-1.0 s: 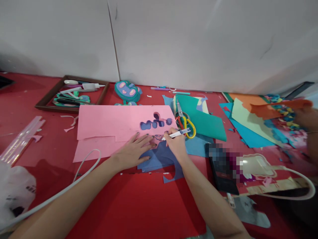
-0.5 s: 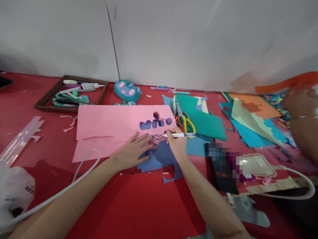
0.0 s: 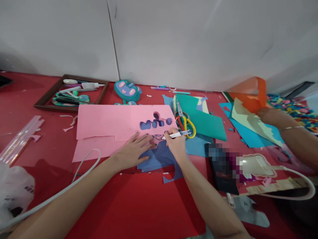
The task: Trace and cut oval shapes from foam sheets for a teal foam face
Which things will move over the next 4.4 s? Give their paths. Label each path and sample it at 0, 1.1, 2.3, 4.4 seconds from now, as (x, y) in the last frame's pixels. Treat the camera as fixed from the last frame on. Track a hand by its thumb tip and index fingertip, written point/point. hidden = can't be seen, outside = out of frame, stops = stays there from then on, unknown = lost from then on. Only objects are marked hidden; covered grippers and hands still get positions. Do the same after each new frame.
white marker pen: (176, 134) (196, 133) (160, 103) (156, 95)
red and yellow scissors: (183, 121) (183, 121) (183, 121) (188, 163)
left hand: (149, 158)/(155, 146) (148, 157)/(155, 147) (143, 146)/(151, 143) (150, 135)/(152, 134)
right hand: (166, 132)/(170, 139) (187, 122)/(187, 129) (159, 101)/(162, 111) (180, 166)/(181, 164)

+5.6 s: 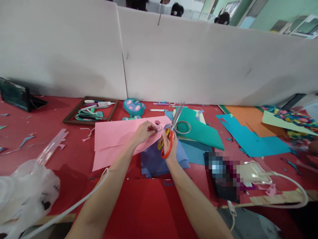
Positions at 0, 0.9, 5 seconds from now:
left hand: (153, 132)/(154, 131) (170, 156)/(158, 167) unknown

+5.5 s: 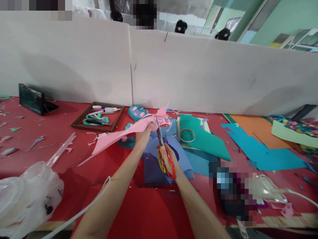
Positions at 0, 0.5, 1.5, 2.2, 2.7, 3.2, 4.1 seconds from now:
red and yellow scissors: (163, 149) (163, 148) (165, 147) (184, 143) (181, 143) (185, 142) (180, 140)
large pink foam sheet: (127, 131) (126, 133) (127, 134) (129, 139) (130, 142) (131, 142) (132, 146)
right hand: (160, 146)/(158, 151) (160, 145)/(158, 151) (162, 144)/(160, 151) (174, 140)/(178, 142) (173, 141)/(176, 142) (177, 140)/(180, 141) (173, 138)/(174, 135)

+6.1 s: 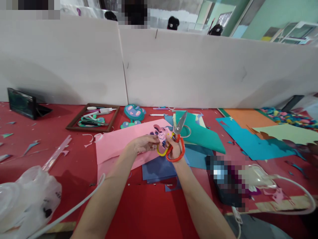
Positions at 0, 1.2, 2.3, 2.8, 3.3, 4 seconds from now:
large pink foam sheet: (129, 145) (132, 145) (136, 144) (144, 136) (151, 133) (151, 133)
small pink foam piece with traced heart: (162, 137) (159, 140) (159, 138) (164, 136) (161, 138) (156, 141)

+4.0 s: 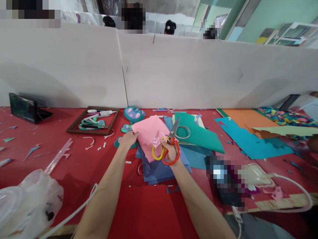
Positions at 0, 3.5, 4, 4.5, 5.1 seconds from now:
red and yellow scissors: (170, 142) (177, 135) (183, 135) (175, 136) (171, 135)
large pink foam sheet: (151, 135) (187, 135) stops
small pink foam piece with traced heart: (156, 142) (162, 134) (168, 132) (161, 135) (157, 137)
left hand: (137, 134)/(136, 136) (167, 146)/(169, 138) (145, 135)/(149, 130) (149, 136)/(149, 139) (155, 140)/(154, 143)
right hand: (161, 139)/(164, 138) (168, 133)/(173, 130) (174, 131)/(178, 131) (166, 134)/(171, 132) (161, 135)/(166, 133)

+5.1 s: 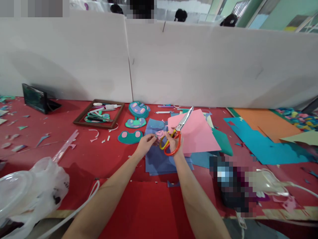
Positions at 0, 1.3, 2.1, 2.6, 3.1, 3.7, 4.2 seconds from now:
red and yellow scissors: (175, 133) (156, 140) (157, 140) stops
small pink foam piece with traced heart: (160, 134) (147, 107) (155, 114) stops
left hand: (158, 136)/(157, 140) (146, 113)/(146, 115) (152, 119)/(152, 121) (154, 122)/(153, 124) (154, 123)/(153, 125) (153, 122)/(152, 124) (152, 121)/(151, 123)
right hand: (165, 131)/(170, 130) (149, 142)/(148, 139) (151, 140)/(150, 141) (155, 138)/(153, 144) (155, 137)/(155, 146) stops

